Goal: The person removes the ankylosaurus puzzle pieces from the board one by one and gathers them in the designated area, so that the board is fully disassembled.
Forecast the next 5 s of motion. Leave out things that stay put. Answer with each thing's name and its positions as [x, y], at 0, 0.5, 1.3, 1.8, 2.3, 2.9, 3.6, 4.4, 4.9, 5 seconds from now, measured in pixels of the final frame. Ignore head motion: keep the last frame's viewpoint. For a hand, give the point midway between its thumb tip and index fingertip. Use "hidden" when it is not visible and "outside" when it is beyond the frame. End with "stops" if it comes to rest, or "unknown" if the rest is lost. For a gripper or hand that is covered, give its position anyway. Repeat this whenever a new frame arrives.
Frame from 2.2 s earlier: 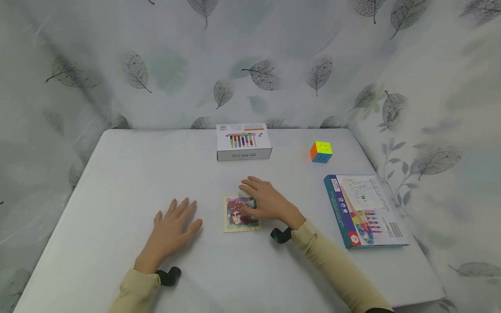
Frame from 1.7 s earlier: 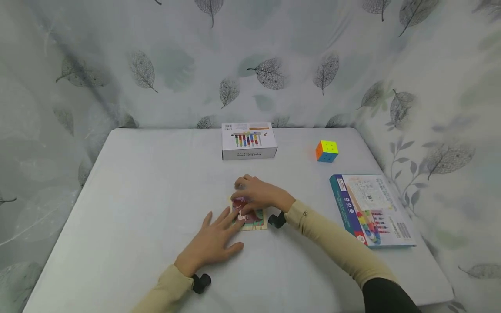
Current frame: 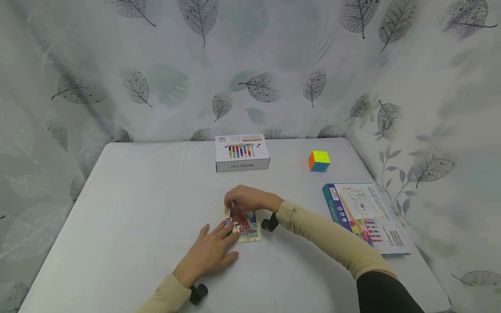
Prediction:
pink and red corner puzzle piece: [233, 212] [240, 199] [266, 204] [266, 204] hidden hidden hidden hidden hidden hidden
right hand: [232, 211] [241, 195] [264, 198] [263, 197] [245, 207] [238, 217] [239, 218] [239, 217] stops

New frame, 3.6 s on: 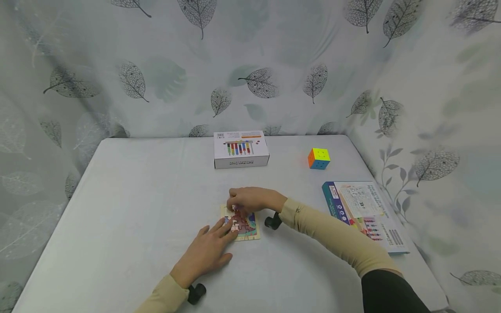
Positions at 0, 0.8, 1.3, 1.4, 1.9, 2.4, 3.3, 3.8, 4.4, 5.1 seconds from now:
purple and brown edge puzzle piece: [238, 210] [239, 210] [240, 209] [240, 208] [240, 206] [259, 196] [279, 198] stops
right hand: [238, 216] [238, 215] [238, 212] [238, 212] [238, 205] [260, 196] [279, 196] [279, 198] [269, 195] [247, 203]

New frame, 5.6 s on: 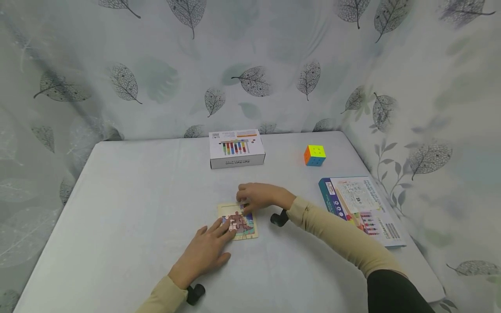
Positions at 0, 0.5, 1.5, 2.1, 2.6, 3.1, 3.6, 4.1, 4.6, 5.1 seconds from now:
white and green corner puzzle piece: [245, 208] [244, 207] [284, 191] [293, 197] stops
right hand: [243, 210] [242, 211] [284, 188] [293, 194] [292, 192] [280, 192] [240, 213] [233, 220] stops

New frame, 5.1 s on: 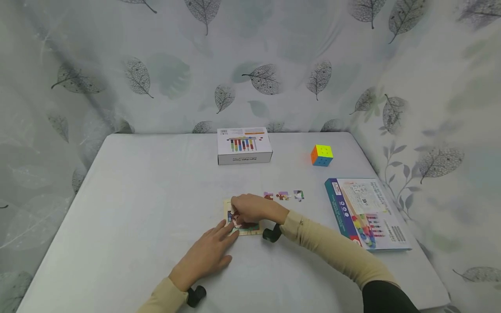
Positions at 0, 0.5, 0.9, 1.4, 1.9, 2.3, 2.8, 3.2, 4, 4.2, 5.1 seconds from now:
blue and brown edge puzzle piece: [233, 217] [233, 216] [235, 213] [259, 208] [270, 213] [269, 212] hidden hidden hidden hidden hidden
right hand: [238, 218] [237, 218] [238, 212] [262, 207] [271, 212] [271, 211] [256, 209] [245, 212] [245, 217] stops

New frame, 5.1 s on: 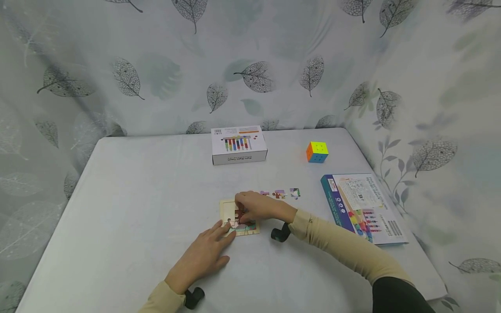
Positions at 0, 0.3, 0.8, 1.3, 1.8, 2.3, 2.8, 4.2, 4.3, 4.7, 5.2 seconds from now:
reddish brown cross-shaped puzzle piece: [240, 215] [241, 215] [249, 209] [277, 212] stops
right hand: [241, 216] [241, 213] [251, 206] [275, 207] [279, 206] [278, 206] [269, 204] [247, 220] stops

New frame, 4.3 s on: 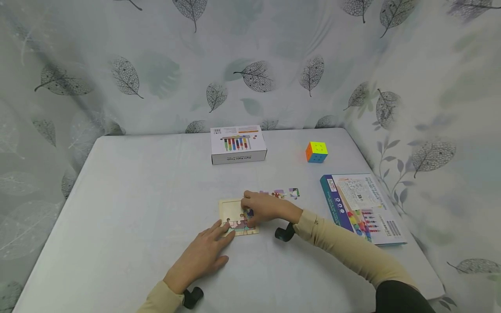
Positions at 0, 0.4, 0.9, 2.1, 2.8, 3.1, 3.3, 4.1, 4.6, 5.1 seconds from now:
blue, purple and brown edge puzzle piece: [249, 212] [248, 213] [247, 214] [294, 205] stops
right hand: [247, 219] [247, 219] [246, 218] [294, 205] [295, 207] [292, 207] [292, 207] [281, 197] [242, 207] [230, 223]

